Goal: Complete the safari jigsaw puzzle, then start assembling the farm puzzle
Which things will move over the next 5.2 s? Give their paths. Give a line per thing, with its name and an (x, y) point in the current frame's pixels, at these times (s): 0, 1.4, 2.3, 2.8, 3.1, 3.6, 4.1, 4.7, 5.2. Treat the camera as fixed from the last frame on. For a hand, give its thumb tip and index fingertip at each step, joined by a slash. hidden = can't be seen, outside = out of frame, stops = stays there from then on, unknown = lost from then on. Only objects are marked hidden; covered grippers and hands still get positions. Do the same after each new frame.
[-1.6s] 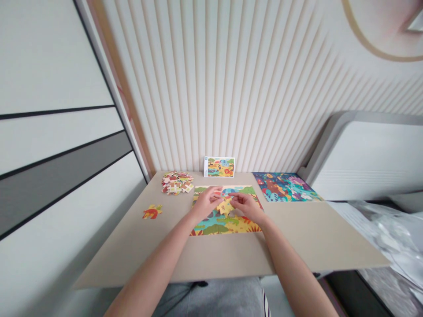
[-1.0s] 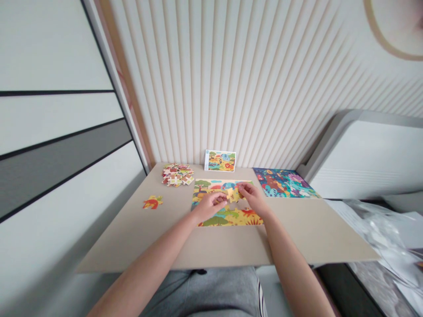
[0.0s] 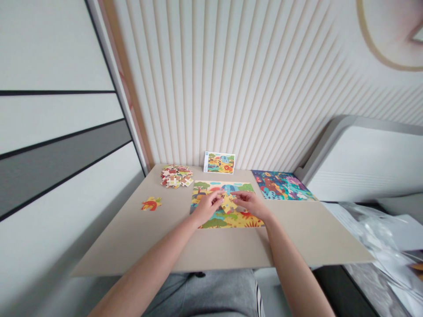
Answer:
yellow jigsaw piece: (229, 203) (243, 200) (244, 203) (239, 213) (235, 207) (234, 207) stops
left hand: (223, 200)/(226, 193) (215, 198)/(219, 200) (219, 203)/(223, 203) (233, 215)/(237, 204) (231, 210)/(232, 202) (222, 205)/(227, 205) (226, 213)/(232, 214) (225, 214)/(232, 212) (211, 217)/(220, 212)
right hand: (236, 200)/(232, 196) (250, 201)/(250, 202) (251, 200)/(250, 199) (245, 206)/(241, 201) (244, 208)/(240, 201) (241, 203)/(239, 198) (238, 204)/(235, 200) (264, 195)/(262, 198) (258, 199)/(257, 201)

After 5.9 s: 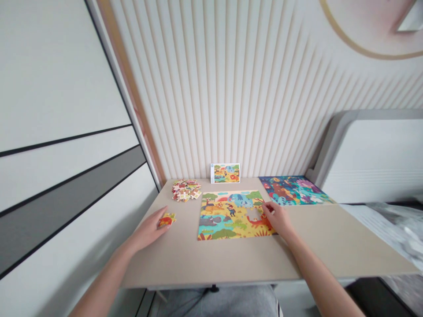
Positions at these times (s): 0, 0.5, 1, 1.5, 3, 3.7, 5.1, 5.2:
orange lion jigsaw piece: (167, 220) (180, 217) (240, 222) (240, 220) (253, 216) stops
left hand: (170, 224)/(169, 210) (179, 217)/(183, 205) (235, 220)/(240, 211) (233, 219)/(240, 210) (216, 215)/(218, 209) (205, 209)/(207, 205) stops
right hand: (264, 207)/(263, 209) (263, 207)/(262, 210) (249, 217)/(246, 219) (248, 218)/(246, 220) (259, 213)/(257, 209) (269, 209)/(267, 211) (263, 208)/(260, 206) (263, 207)/(260, 205)

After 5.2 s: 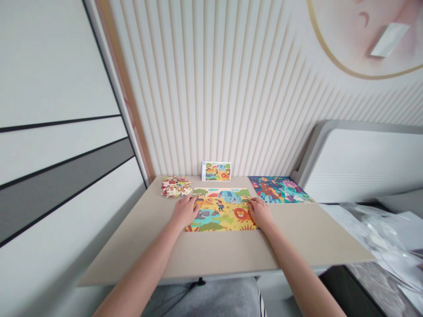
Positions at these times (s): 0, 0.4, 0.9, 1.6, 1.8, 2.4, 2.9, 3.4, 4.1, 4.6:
safari jigsaw puzzle: (222, 209) (222, 209) (222, 209) (222, 208) (223, 208) (226, 224) (231, 233) (249, 232) (262, 235) (264, 236)
left hand: (198, 206)/(198, 201) (192, 214)/(194, 206) (184, 234)/(189, 223) (181, 236)/(187, 226) (183, 237)/(189, 224) (179, 262)/(189, 244) (183, 260)/(191, 249) (207, 273)/(218, 253) (221, 281)/(234, 266) (218, 278)/(234, 265)
right hand: (251, 205)/(248, 203) (255, 214)/(251, 209) (262, 228)/(259, 220) (267, 231)/(264, 229) (263, 233)/(261, 222) (268, 259)/(264, 241) (278, 280)/(275, 265) (295, 269)/(297, 259) (268, 279)/(264, 262) (265, 279)/(262, 263)

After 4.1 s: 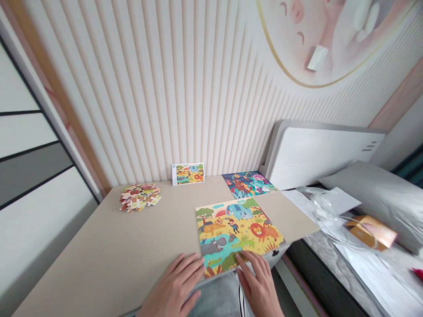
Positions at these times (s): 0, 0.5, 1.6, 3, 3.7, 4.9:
safari jigsaw puzzle: (235, 231) (238, 231) (253, 226) (266, 220) (273, 218) (273, 218)
left hand: (196, 290)/(209, 270) (193, 287)/(209, 268) (191, 285)/(205, 268) stops
right hand: (243, 271)/(238, 256) (240, 273)/(237, 258) (258, 261)/(257, 250) (274, 251)/(272, 242) (283, 246)/(282, 237) (275, 248)/(299, 238)

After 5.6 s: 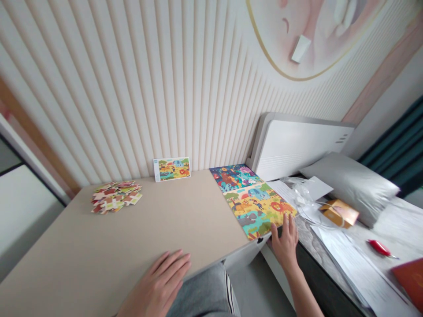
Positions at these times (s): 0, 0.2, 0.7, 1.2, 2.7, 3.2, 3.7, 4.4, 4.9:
pile of farm puzzle pieces: (116, 196) (116, 196) (116, 196) (116, 196) (130, 195) (132, 201) (130, 208) (160, 221) (168, 214)
left hand: (177, 280)/(193, 265) (177, 281)/(194, 265) (181, 281)/(193, 263) (158, 246)/(173, 241) (130, 197)/(128, 186) (121, 187)/(116, 182) (124, 193)/(126, 186) (157, 207)/(157, 197) (141, 197)/(142, 187)
right hand: (273, 227)/(285, 215) (273, 223)/(281, 213) (258, 218)/(257, 206) (213, 221)/(208, 209) (140, 203)/(138, 191) (143, 191)/(141, 183) (125, 194)/(128, 186) (162, 208)/(157, 195) (182, 204)/(176, 193)

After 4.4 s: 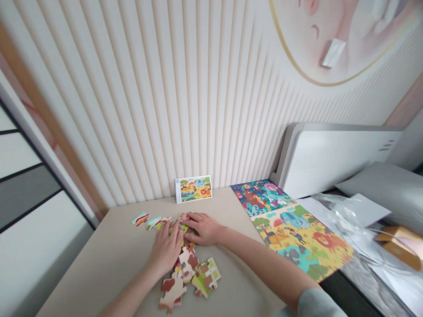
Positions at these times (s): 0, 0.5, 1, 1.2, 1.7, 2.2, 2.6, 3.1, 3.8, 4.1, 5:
pile of farm puzzle pieces: (184, 254) (192, 246) (191, 241) (191, 241) (191, 245) (194, 247) (194, 252) (196, 254) (199, 256) stops
left hand: (180, 234)/(179, 222) (164, 222)/(164, 210) (167, 229)/(171, 218) (169, 229)/(173, 219) (169, 229)/(173, 221) (168, 231)/(171, 221) (169, 233)/(172, 222) (172, 241)/(174, 234) (184, 255)/(191, 245) (184, 256)/(192, 245) (167, 242)/(175, 232)
right hand: (187, 238)/(181, 222) (208, 234)/(200, 219) (204, 245)/(194, 226) (204, 243)/(195, 225) (203, 246)/(195, 228) (190, 246)/(192, 227) (195, 241)/(193, 227) (205, 240)/(200, 228) (215, 229)/(214, 218) (206, 242)/(203, 235) (211, 204)/(212, 197)

